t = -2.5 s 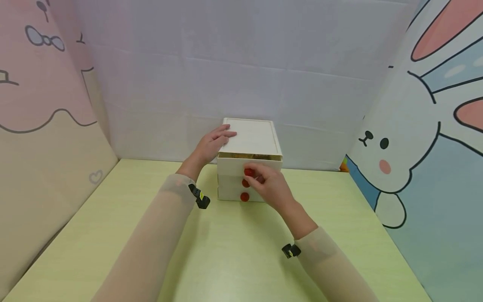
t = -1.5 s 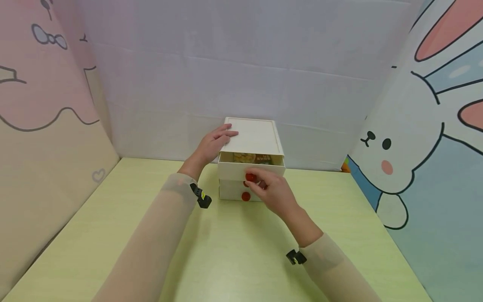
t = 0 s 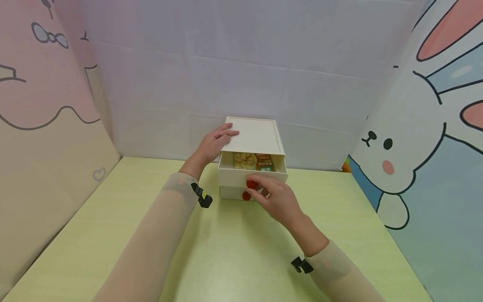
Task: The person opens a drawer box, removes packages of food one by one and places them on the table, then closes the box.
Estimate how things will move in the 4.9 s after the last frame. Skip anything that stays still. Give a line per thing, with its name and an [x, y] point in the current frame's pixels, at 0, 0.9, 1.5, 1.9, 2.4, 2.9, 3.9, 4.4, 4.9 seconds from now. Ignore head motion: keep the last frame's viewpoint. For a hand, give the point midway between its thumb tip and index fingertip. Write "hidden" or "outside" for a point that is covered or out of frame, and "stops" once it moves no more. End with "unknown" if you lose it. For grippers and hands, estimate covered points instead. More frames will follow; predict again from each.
top white drawer with red knob: [251, 180] [252, 184] [252, 187] [253, 190] [254, 194] [253, 198] [253, 206] stops
green and orange soup packet: [253, 161] [253, 164] [254, 165] [255, 168] [255, 170] [255, 173] [255, 178] stops
right hand: [246, 186] [246, 192] [246, 195] [248, 199] [249, 203] [249, 208] [249, 216] [248, 216] [262, 181]

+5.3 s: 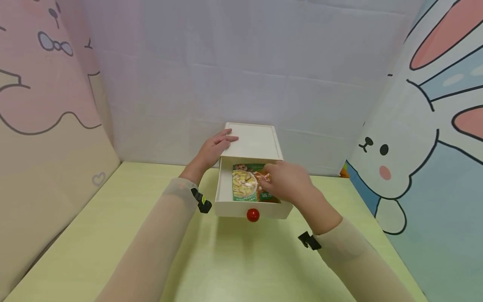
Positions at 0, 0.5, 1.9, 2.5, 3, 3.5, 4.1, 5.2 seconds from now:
green and orange soup packet: [253, 182] [253, 183] [249, 173] [263, 171] [293, 147] [314, 151] [321, 176] [311, 182]
right hand: [261, 179] [260, 184] [258, 166] [271, 161] [305, 140] [326, 149] [332, 173] [318, 189]

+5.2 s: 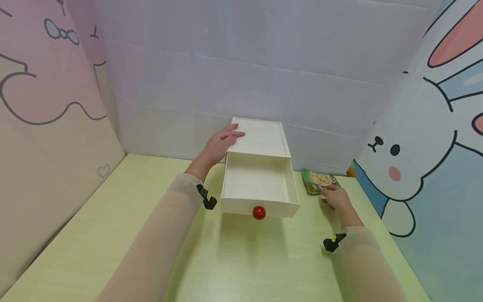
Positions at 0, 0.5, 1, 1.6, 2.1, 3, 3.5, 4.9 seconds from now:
right hand: [324, 188] [324, 186] [316, 172] [309, 163] [301, 166] [272, 201] [261, 213] [255, 215]

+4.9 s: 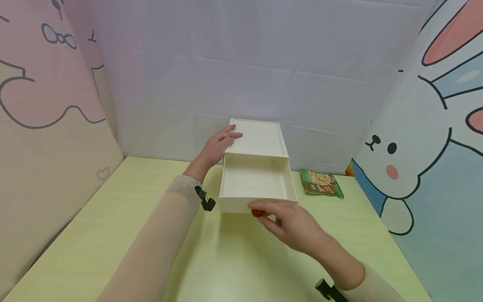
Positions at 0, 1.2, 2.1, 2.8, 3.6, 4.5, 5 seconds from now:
top white drawer with red knob: [257, 206] [256, 189] [255, 173] [255, 167] stops
right hand: [252, 215] [251, 195] [250, 179] [250, 171] [250, 167] [248, 180] [248, 187]

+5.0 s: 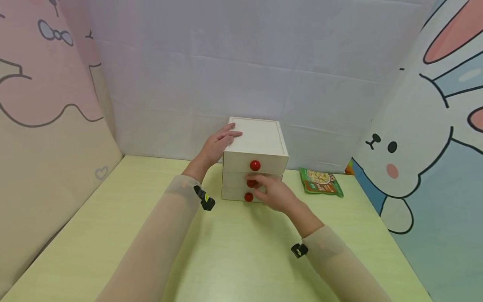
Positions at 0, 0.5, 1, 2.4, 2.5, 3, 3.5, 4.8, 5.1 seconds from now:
middle white drawer with red knob: [251, 181] [251, 181] [252, 181] [252, 188] [252, 189] [251, 193] [252, 195] [252, 204] [252, 206]
right hand: [248, 186] [247, 185] [247, 185] [246, 194] [246, 195] [247, 199] [247, 202] [247, 211] [247, 214]

